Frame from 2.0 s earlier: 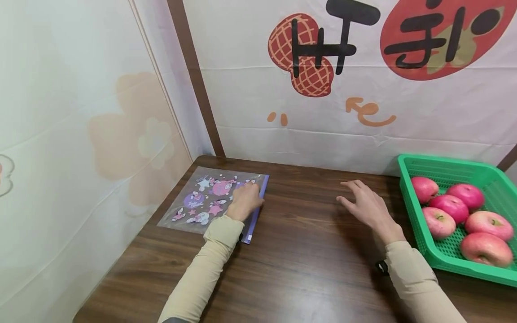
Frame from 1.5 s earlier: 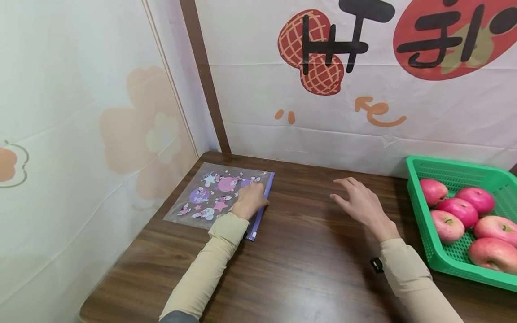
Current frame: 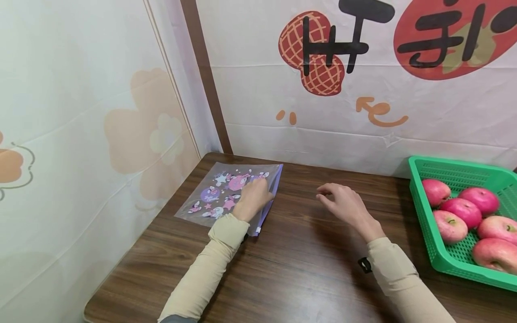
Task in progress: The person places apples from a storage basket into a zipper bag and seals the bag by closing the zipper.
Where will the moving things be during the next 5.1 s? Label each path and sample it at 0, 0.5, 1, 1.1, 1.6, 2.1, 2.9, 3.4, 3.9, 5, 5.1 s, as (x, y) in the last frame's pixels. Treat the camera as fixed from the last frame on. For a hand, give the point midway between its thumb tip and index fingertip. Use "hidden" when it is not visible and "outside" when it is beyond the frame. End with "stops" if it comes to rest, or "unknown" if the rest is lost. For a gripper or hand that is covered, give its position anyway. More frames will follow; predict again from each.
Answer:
clear zipper bag with purple cartoon print: (230, 195) (240, 192) (242, 191) (242, 190) (248, 188) (252, 189) (257, 187) (272, 185) (273, 173) (282, 177) (282, 178)
left hand: (257, 195) (261, 190) (261, 188) (261, 188) (264, 186) (268, 187) (267, 188) (262, 169) (250, 150) (261, 159) (263, 160)
right hand: (306, 194) (299, 193) (286, 191) (284, 190) (277, 184) (277, 187) (281, 188) (289, 192) (291, 195) (297, 192) (298, 191)

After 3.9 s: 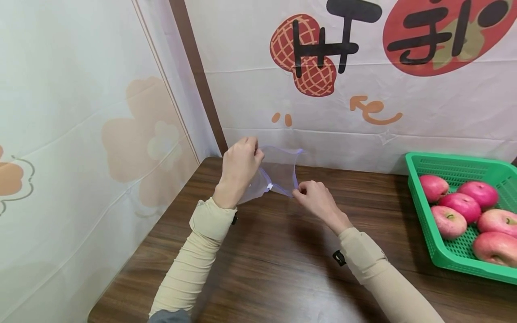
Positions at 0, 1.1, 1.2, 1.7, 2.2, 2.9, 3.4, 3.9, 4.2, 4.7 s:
clear zipper bag with purple cartoon print: (268, 175) (277, 179) (277, 179) (276, 178) (279, 179) stops
left hand: (244, 153) (256, 161) (258, 163) (259, 164) (261, 165) (262, 167) stops
right hand: (287, 197) (294, 193) (294, 192) (299, 187) (318, 185) (354, 180) (383, 177) (419, 186) (441, 192) (473, 206)

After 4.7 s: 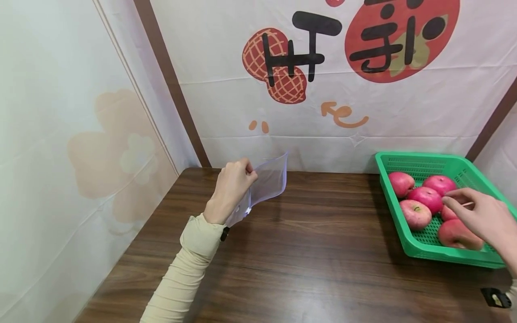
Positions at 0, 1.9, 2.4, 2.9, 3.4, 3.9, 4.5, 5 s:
large red apple: (459, 235) (458, 231) (457, 228) (457, 225) (457, 215) (451, 205) (437, 189) (417, 181)
right hand: (433, 197) (449, 226) unknown

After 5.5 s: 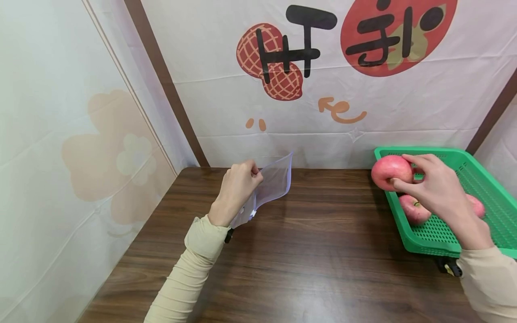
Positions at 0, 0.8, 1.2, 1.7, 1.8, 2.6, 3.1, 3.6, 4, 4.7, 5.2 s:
large red apple: (393, 173) (356, 167) (342, 167) (323, 167) (317, 166) (297, 165) (293, 166) (289, 181) (254, 194) stops
left hand: (246, 176) (247, 177) (248, 178) (250, 178) (250, 177) (253, 172) (255, 168) (254, 167) (247, 165) stops
right hand: (386, 170) (348, 165) (334, 165) (316, 163) (309, 162) (288, 163) (283, 163) (285, 156) (307, 159) (340, 157) (358, 156)

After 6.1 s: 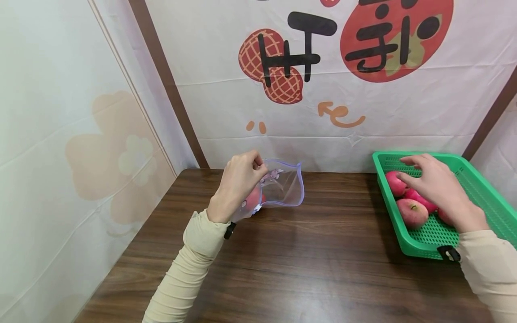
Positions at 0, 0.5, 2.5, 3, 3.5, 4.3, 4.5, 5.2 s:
pinkish red apple: (412, 214) (412, 214) hidden (414, 215) (415, 212) (418, 207) (420, 203) (414, 186)

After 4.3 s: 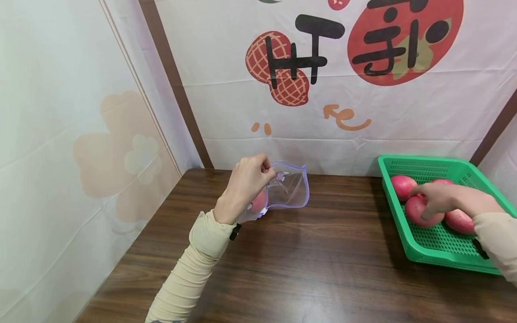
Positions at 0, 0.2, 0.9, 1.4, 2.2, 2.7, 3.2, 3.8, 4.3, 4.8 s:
pinkish red apple: (424, 211) (427, 207) (421, 190) (401, 177) (377, 169) (363, 164) (349, 162) (329, 163) (317, 162) (304, 168)
right hand: (405, 206) (408, 203) (405, 187) (387, 174) (365, 168) (352, 164) (339, 162) (319, 163) (307, 162) (295, 169)

